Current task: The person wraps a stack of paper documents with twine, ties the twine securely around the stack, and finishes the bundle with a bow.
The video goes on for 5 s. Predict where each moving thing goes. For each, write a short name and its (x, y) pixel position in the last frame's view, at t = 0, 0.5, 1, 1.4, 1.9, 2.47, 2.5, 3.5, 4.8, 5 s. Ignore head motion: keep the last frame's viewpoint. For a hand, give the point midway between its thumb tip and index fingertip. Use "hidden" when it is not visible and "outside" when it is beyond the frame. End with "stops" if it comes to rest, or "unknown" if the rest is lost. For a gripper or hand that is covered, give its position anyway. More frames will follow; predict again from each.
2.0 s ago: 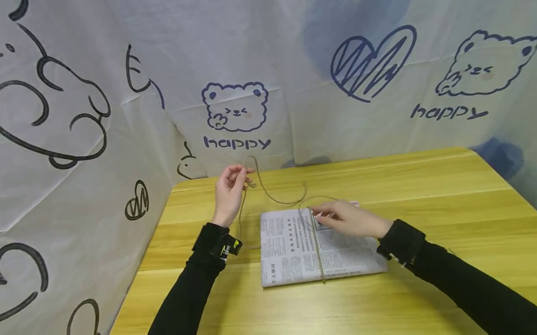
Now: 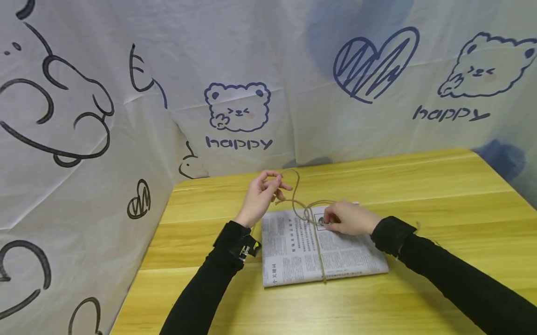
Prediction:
brown jute twine: (315, 221) (316, 228) (351, 235) (348, 234) (360, 215) (343, 228) (343, 227) (313, 217) (316, 221) (316, 221)
left hand: (280, 177) (301, 156) unknown
right hand: (322, 222) (382, 175) (435, 170) (425, 172) (428, 180) (415, 179) (413, 178) (285, 185) (342, 207) (348, 198)

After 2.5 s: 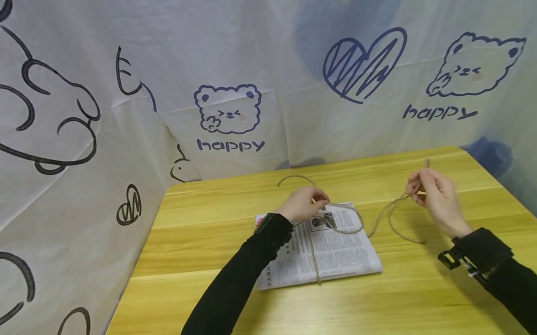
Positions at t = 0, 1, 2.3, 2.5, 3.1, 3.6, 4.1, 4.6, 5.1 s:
brown jute twine: (336, 228) (307, 218) (310, 222) (310, 222) (308, 215) (307, 219) (308, 224) (309, 225) (309, 229)
left hand: (323, 201) (235, 205) (270, 223) (268, 214) (214, 179) (193, 186) (212, 220) (226, 230) (203, 234)
right hand: (404, 177) (278, 186) (336, 207) (341, 198) (364, 179) (394, 181) (376, 208) (366, 227) (373, 212)

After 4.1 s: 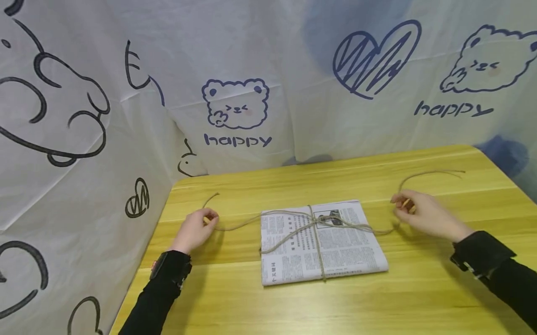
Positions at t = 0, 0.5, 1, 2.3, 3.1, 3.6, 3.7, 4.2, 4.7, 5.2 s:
left hand: (219, 215) (232, 225) (210, 229) (247, 199) (267, 213) (274, 216) (271, 216) (276, 222) (280, 231) (282, 224)
right hand: (384, 207) (373, 225) (381, 211) (369, 209) (365, 215) (363, 216) (363, 216) (351, 215) (336, 224) (338, 228)

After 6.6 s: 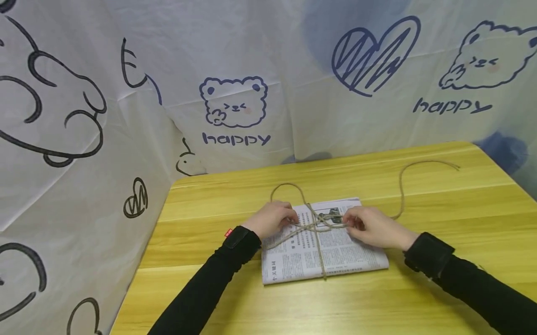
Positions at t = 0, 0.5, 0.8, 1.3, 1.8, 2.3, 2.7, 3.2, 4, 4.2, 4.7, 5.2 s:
brown jute twine: (315, 224) (316, 225) (315, 226) (315, 227) (315, 226) (328, 228) (322, 216) (334, 222) (313, 226) (309, 223) (309, 226) (314, 228)
left hand: (291, 220) (302, 223) (285, 217) (280, 218) (277, 220) (325, 225) (340, 235) (329, 223) (237, 182) (213, 189) (203, 224) (252, 218)
right hand: (339, 224) (339, 225) (333, 230) (333, 241) (382, 249) (379, 219) (383, 213) (377, 214) (391, 207) (398, 213) (397, 224) (378, 236)

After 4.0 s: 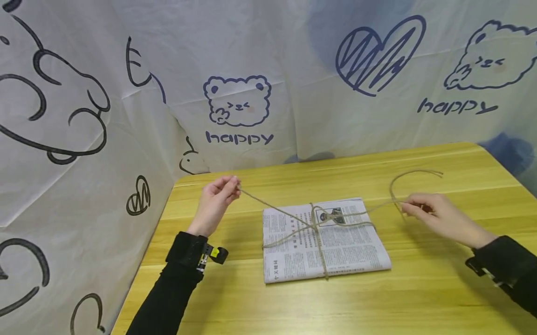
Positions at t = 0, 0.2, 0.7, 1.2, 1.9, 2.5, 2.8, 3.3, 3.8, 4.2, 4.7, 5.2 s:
left hand: (240, 181) (215, 188) (205, 223) (254, 218) (292, 245) (303, 265) (314, 279) (317, 286) (318, 291) (301, 266) (282, 271) (269, 259)
right hand: (395, 208) (402, 214) (401, 225) (380, 237) (373, 214) (343, 166) (325, 159) (314, 167) (306, 164) (319, 173) (331, 198) (343, 211)

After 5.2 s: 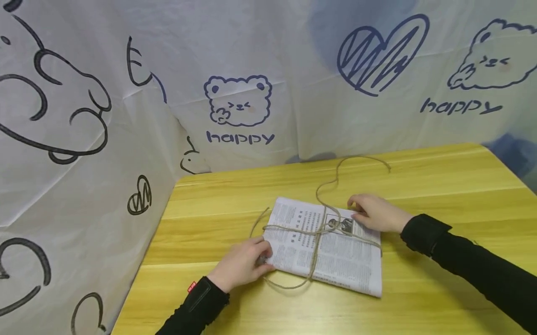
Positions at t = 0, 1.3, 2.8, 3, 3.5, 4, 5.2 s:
brown jute twine: (320, 233) (324, 237) (319, 236) (319, 236) (315, 235) (309, 235) (309, 235)
left hand: (269, 259) (274, 226) (249, 236) (248, 238) (243, 229) (268, 200) (261, 179)
right hand: (344, 211) (351, 248) (362, 229) (362, 228) (365, 213) (363, 179) (372, 152)

